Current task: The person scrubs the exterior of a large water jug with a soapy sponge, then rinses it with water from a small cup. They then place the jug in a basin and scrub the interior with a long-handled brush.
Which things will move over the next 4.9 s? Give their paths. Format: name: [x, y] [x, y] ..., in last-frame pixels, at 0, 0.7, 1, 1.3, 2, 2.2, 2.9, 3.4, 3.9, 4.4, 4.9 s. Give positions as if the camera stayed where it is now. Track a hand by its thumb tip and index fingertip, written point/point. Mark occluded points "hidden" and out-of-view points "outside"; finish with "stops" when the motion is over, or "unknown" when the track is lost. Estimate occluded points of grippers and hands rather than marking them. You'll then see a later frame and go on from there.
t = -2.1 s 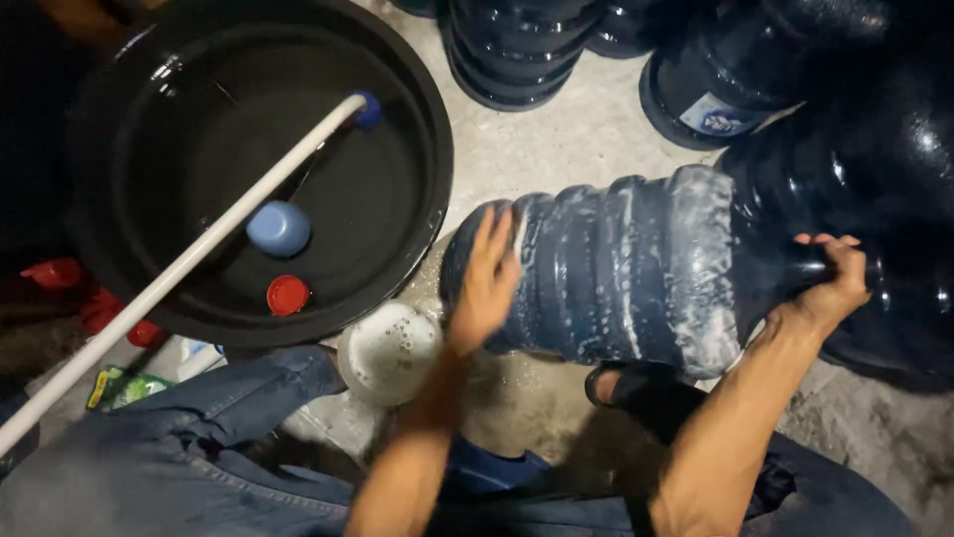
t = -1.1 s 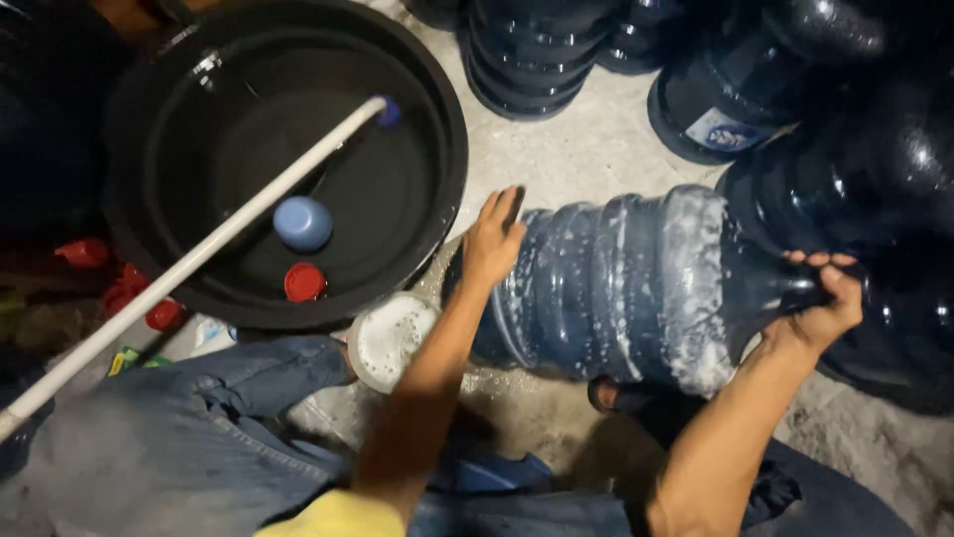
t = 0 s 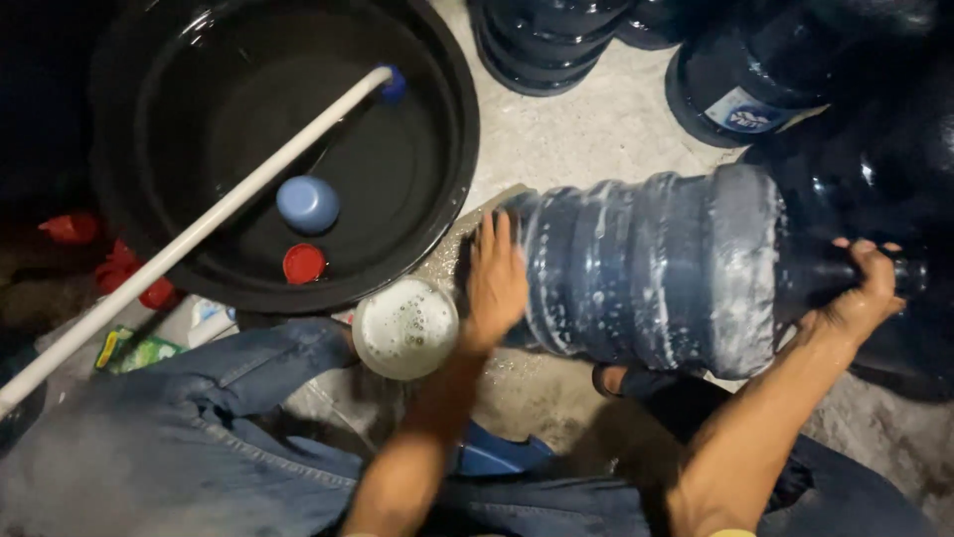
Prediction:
large blue water jug: [663, 272] [657, 263] [648, 253] [655, 262] [698, 257] [703, 252] [705, 251] [705, 248] [694, 255] stops
dark scrubbing sponge: [507, 228] [518, 262] [426, 313] [428, 321] [581, 273] [603, 243] [609, 189] [596, 178] [595, 187] [598, 185] [584, 181]
left hand: [517, 246]/[503, 211] [528, 280]/[499, 244] [428, 332]/[421, 318] [440, 325]/[427, 314] [584, 305]/[571, 245] [622, 255]/[613, 205] [626, 215]/[620, 158] [615, 198]/[602, 149] [616, 214]/[611, 159] [620, 209]/[604, 158] [607, 191]/[582, 145]
right hand: [862, 247]/[885, 249] [836, 287]/[839, 306] [815, 264]/[802, 288] [811, 271]/[848, 302] [638, 224]/[660, 195] [644, 233]/[666, 202] [643, 222]/[666, 195] stops

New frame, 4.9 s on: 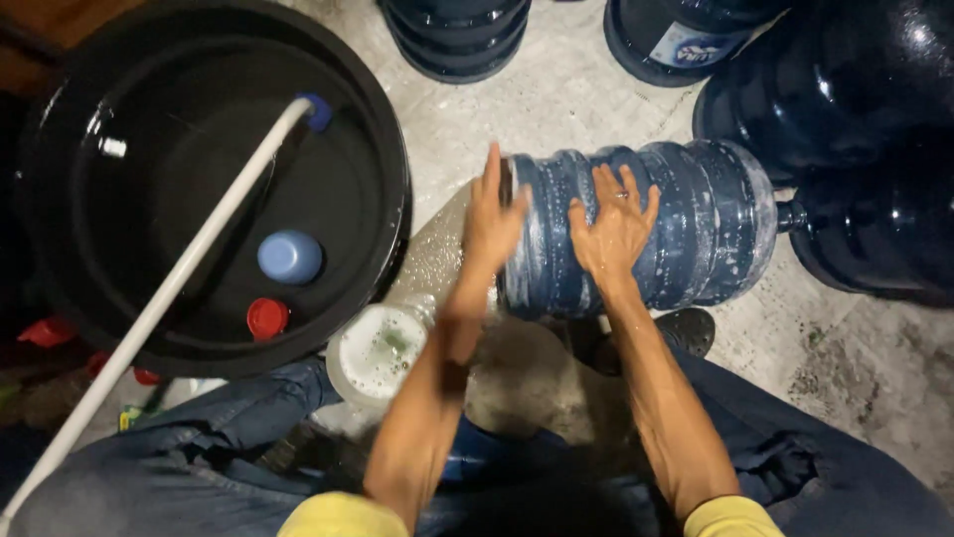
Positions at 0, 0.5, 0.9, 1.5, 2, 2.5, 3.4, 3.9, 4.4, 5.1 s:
large blue water jug: [641, 228] [642, 232] [643, 235] [636, 248] [612, 248] [565, 221] [572, 257] [575, 268] [568, 239] [566, 251]
dark scrubbing sponge: [502, 182] [521, 174] [527, 174] [513, 285] [471, 274] [439, 283] [407, 297] [439, 316] [438, 315] [439, 189]
left hand: [526, 188]/[492, 145] [543, 188]/[516, 142] [547, 192]/[530, 143] [541, 304]/[524, 252] [497, 291]/[448, 233] [462, 293]/[416, 253] [435, 308]/[387, 262] [477, 325]/[411, 276] [479, 314]/[421, 283] [461, 196]/[421, 159]
right hand: [575, 203]/[595, 172] [576, 211]/[597, 177] [579, 211]/[594, 181] [694, 196]/[695, 184] [756, 217]/[729, 227] [722, 226]/[718, 218] [709, 221]/[706, 230] [708, 234]/[709, 243] [707, 222]/[714, 231] [496, 218]/[493, 203]

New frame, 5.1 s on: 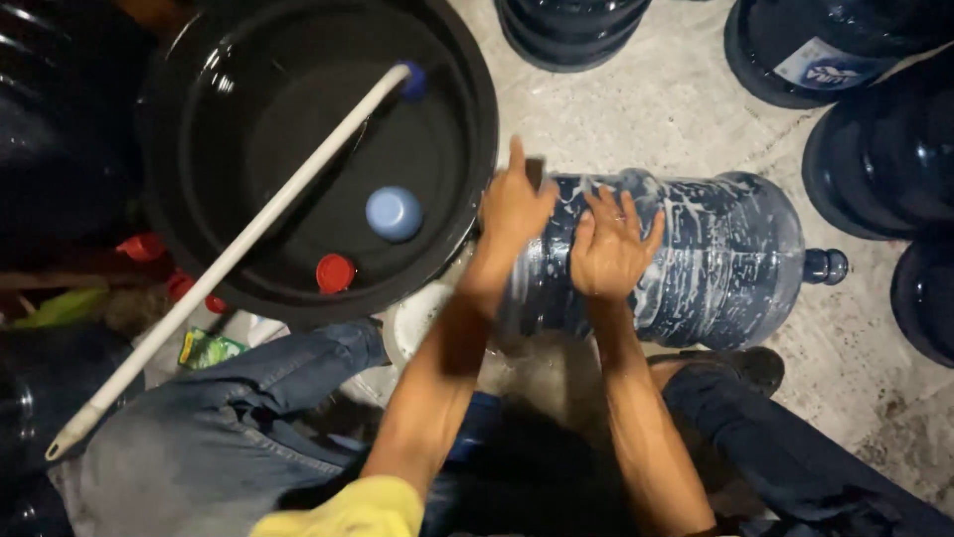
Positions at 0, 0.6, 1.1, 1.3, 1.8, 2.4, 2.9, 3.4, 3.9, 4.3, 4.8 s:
large blue water jug: [656, 261] [654, 259] [653, 249] [654, 242] [648, 260] [649, 284] [641, 286] [635, 269] [599, 262] [603, 260] [612, 261]
dark scrubbing sponge: [531, 173] [535, 162] [532, 179] [513, 298] [494, 286] [557, 186] [518, 213] [518, 271] [543, 273] [523, 276] [535, 234]
left hand: [553, 184]/[518, 139] [556, 170]/[521, 131] [551, 198]/[531, 146] [544, 305]/[537, 287] [511, 290]/[499, 256] [556, 214]/[541, 169] [540, 229]/[506, 179] [521, 273]/[514, 244] [547, 270]/[550, 261] [529, 274]/[537, 279] [532, 236]/[527, 217]
right hand: [588, 214]/[586, 197] [591, 205]/[584, 195] [592, 190]/[586, 180] [590, 173]/[585, 167] [586, 211]/[580, 195] [577, 289]/[577, 264] [579, 270]/[577, 247] [608, 251]/[600, 231] [597, 254]/[586, 232] [598, 246]/[589, 226] [597, 246]/[590, 225]

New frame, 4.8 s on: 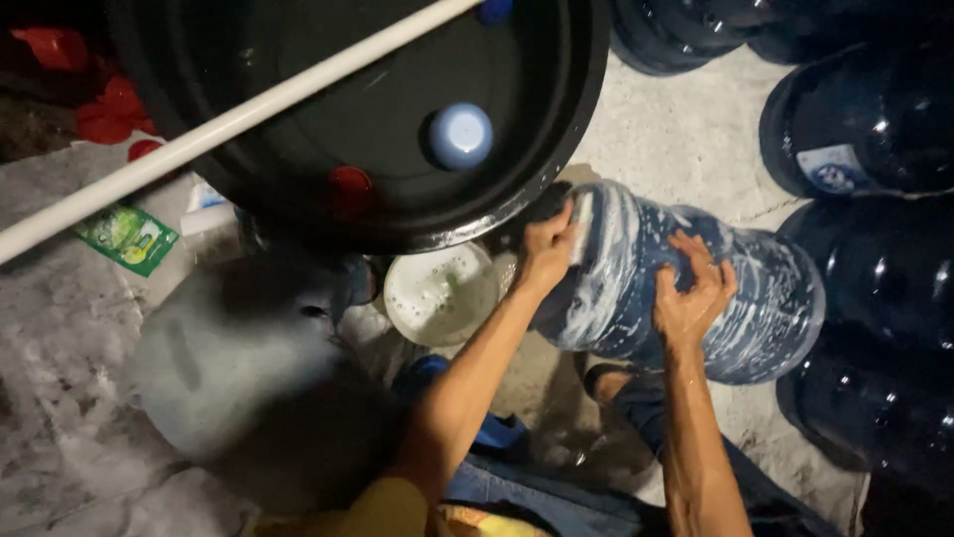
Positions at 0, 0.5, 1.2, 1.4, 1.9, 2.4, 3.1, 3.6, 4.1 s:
large blue water jug: [674, 286] [680, 274] [684, 274] [681, 264] [679, 291] [711, 265] [722, 275] [720, 296] [728, 301]
dark scrubbing sponge: [574, 224] [588, 193] [609, 208] [567, 274] [566, 202] [564, 279] [600, 324] [578, 239] hidden
left hand: [572, 225]/[572, 204] [585, 212]/[592, 181] [599, 238]/[616, 206] [566, 289]/[567, 259] [561, 199]/[557, 178] [561, 300]/[559, 266] [588, 347]/[605, 329] [583, 240]/[579, 227] [492, 177]/[495, 171]
right hand: [663, 267]/[666, 245] [661, 272]/[666, 246] [670, 248]/[670, 224] [681, 215]/[681, 200] [660, 288]/[663, 264] [693, 201]/[697, 192] [696, 205]/[697, 189] [691, 239]/[695, 215] [675, 230]/[686, 212]

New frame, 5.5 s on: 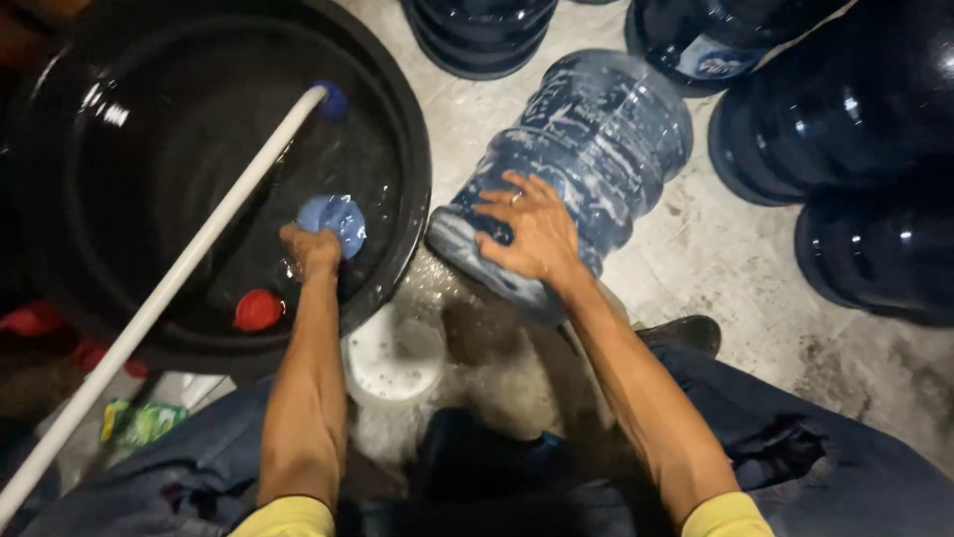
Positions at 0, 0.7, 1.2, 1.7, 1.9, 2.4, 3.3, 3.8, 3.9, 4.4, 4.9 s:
large blue water jug: [574, 176] [573, 179] [577, 204] [574, 194] [586, 190] [574, 196] [601, 192] [583, 202] [590, 211] [612, 259] [578, 243]
small blue cup: [332, 227] [455, 193] [294, 249] [423, 152] [511, 123] [334, 206] [477, 127] [505, 181] [508, 198] [453, 231] outside
left hand: [318, 233]/[301, 235] [452, 220]/[402, 176] [320, 262]/[257, 254] [425, 173]/[381, 165] [523, 138]/[459, 129] [344, 211]/[307, 218] [477, 160]/[445, 138] [501, 205]/[465, 184] [505, 217]/[470, 197] [455, 258]/[422, 233] [535, 81]/outside
right hand: [479, 242]/[476, 214] [478, 197]/[482, 196] [565, 215]/[594, 182] [533, 202]/[569, 160] [540, 172]/[564, 147] [630, 177]/[681, 180] [502, 192]/[505, 187] [718, 174]/[719, 177] [744, 192]/[726, 193] [792, 152]/[785, 179] [567, 134]/[598, 70]

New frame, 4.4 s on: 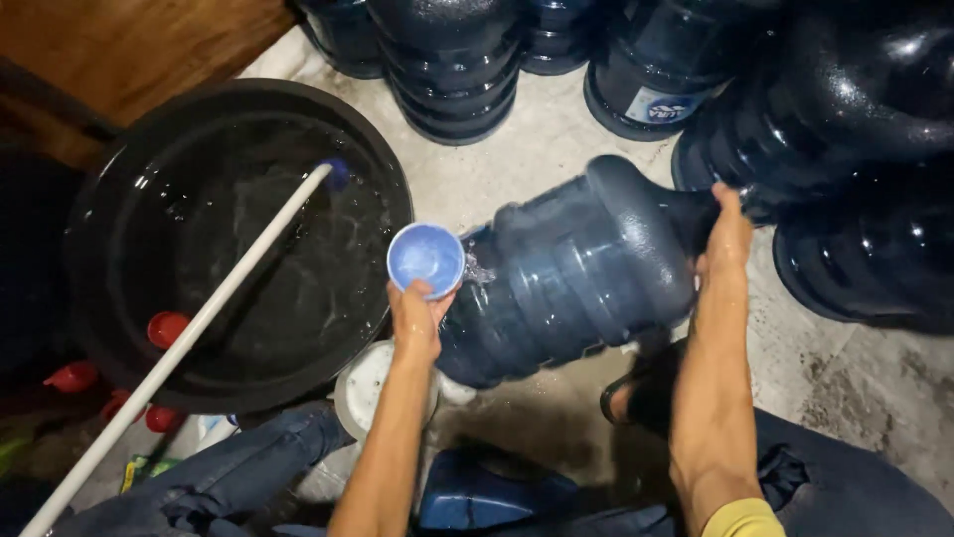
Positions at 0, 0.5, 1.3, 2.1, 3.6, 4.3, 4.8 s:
large blue water jug: [574, 276] [505, 246] [562, 215] [486, 234] [299, 135] [128, 284] [22, 246]
small blue cup: [425, 261] [331, 95] [262, 301] [283, 56] [33, 454] stops
long white-handled brush: [176, 351] [176, 351] [176, 351] [176, 351] [92, 430] outside outside
left hand: [427, 284]/[401, 267] [437, 119]/[356, 65] [327, 303]/[276, 288] [380, 83]/[346, 44] [146, 312]/[149, 321] [148, 426]/[151, 435] outside
right hand: [703, 163]/[714, 190] [478, 158]/[496, 109] [606, 112]/[601, 86] [406, 153]/[429, 101] outside [164, 318]/[168, 279] [4, 266]/outside

